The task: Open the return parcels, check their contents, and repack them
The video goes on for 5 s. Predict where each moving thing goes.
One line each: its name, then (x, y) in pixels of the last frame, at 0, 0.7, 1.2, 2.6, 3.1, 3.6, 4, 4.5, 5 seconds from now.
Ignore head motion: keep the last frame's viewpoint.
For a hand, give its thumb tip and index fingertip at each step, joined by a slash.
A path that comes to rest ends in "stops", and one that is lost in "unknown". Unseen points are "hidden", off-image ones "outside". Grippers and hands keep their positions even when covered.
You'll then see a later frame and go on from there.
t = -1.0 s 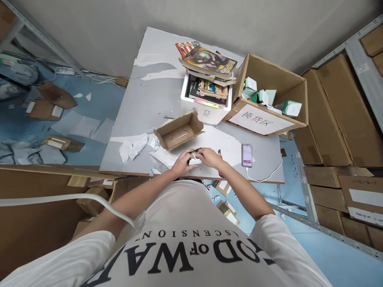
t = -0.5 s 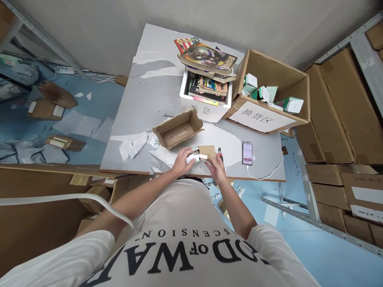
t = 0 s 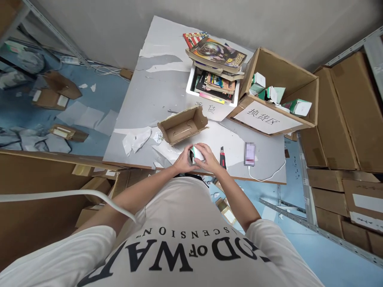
small green and white product box: (196, 155) (194, 155) (215, 140) hidden hidden hidden hidden hidden hidden
opened brown cardboard box: (183, 126) (183, 126) (183, 126) (182, 126) (189, 134) (197, 145) stops
left hand: (199, 164)/(195, 147) (198, 167)/(197, 146) (187, 161)/(183, 148) (172, 151)/(165, 144) (174, 146)/(172, 142) (174, 154)/(177, 148) (179, 150)/(177, 144) (182, 148)/(178, 147) (189, 160)/(191, 158)
right hand: (195, 160)/(194, 147) (189, 167)/(186, 153) (219, 146)/(220, 138) (278, 105)/(293, 94) (208, 140)/(208, 136) (214, 159)/(214, 153) (214, 158)/(213, 157) (213, 152)/(213, 157) (222, 164)/(226, 157)

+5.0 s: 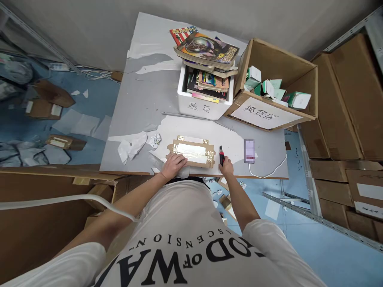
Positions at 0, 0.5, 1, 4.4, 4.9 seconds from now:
opened brown cardboard box: (192, 151) (190, 151) (190, 151) (230, 215) (220, 207)
red and black utility knife: (221, 157) (188, 153) (194, 155) (226, 159) (226, 159)
crumpled white paper: (132, 147) (132, 147) (132, 147) (227, 188) hidden
left hand: (186, 165)/(188, 162) (185, 166)/(188, 164) (186, 166)/(188, 164) (228, 194)/(227, 192) unknown
right hand: (220, 164)/(224, 157) (200, 159)/(186, 155) (205, 161)/(192, 156) (237, 233)/(238, 230) (234, 235)/(236, 230)

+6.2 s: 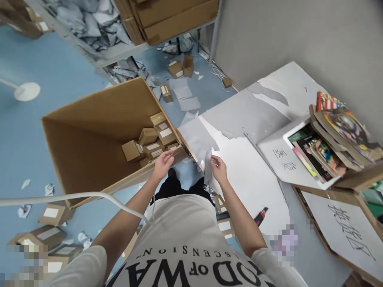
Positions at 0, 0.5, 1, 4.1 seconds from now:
left hand: (173, 157)/(173, 152) (126, 142)/(131, 142) (127, 138)/(131, 141) (111, 137)/(118, 137)
right hand: (211, 160)/(211, 156) (159, 140)/(159, 136) (156, 134)/(157, 131) unknown

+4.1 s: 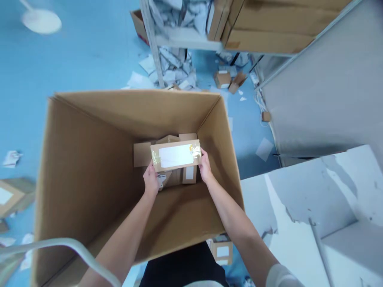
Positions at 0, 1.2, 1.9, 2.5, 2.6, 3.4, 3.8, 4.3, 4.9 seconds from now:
taped cardboard parcel with white labels: (176, 155) outside outside outside outside outside outside outside outside
left hand: (152, 166)/(155, 160) outside/(288, 259) outside outside outside/(316, 286) outside/(306, 279) outside/(296, 274) outside/(290, 275) outside/(303, 285)

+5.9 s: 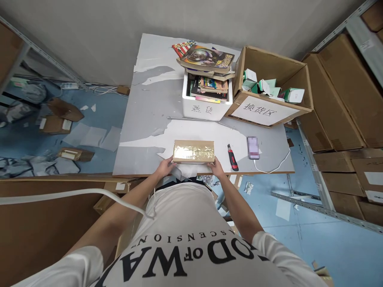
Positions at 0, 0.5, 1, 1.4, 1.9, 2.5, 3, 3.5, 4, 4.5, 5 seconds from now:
red and black utility knife: (232, 158) (232, 158) (232, 158) (232, 158) (232, 158) (210, 142) (191, 149) (228, 153) (232, 155) (222, 161) (227, 158)
taped cardboard parcel with white labels: (194, 151) (193, 153) (193, 153) (194, 150) (194, 150) (193, 151) (191, 151) (194, 150) (195, 149) (196, 150) (199, 141)
left hand: (177, 164)/(178, 160) (176, 151)/(175, 158) unknown
right hand: (208, 164)/(209, 158) (209, 154)/(211, 158) (210, 168)/(211, 160) (211, 161)/(212, 159) (222, 154)/(223, 154) (215, 150)/(212, 139) (199, 153)/(185, 149) (232, 157)/(217, 153) (234, 160)/(235, 151) (224, 165)/(225, 156) unknown

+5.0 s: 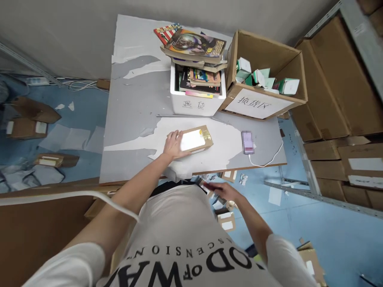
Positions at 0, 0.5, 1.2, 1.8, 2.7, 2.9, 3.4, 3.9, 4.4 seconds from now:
red and black utility knife: (222, 156) (227, 154) (207, 126) (213, 138) (215, 146) (210, 135) (212, 151) (211, 154) (211, 155)
taped cardboard parcel with white labels: (193, 140) (191, 143) (190, 145) (188, 148) (186, 142) stops
left hand: (189, 156)/(183, 133) (185, 145)/(177, 129) (179, 162)/(175, 159) (178, 158)/(173, 155) (169, 137)/(165, 136) (165, 148)/(161, 149) (179, 156)/(178, 133) (183, 158)/(182, 133) (184, 157)/(181, 132)

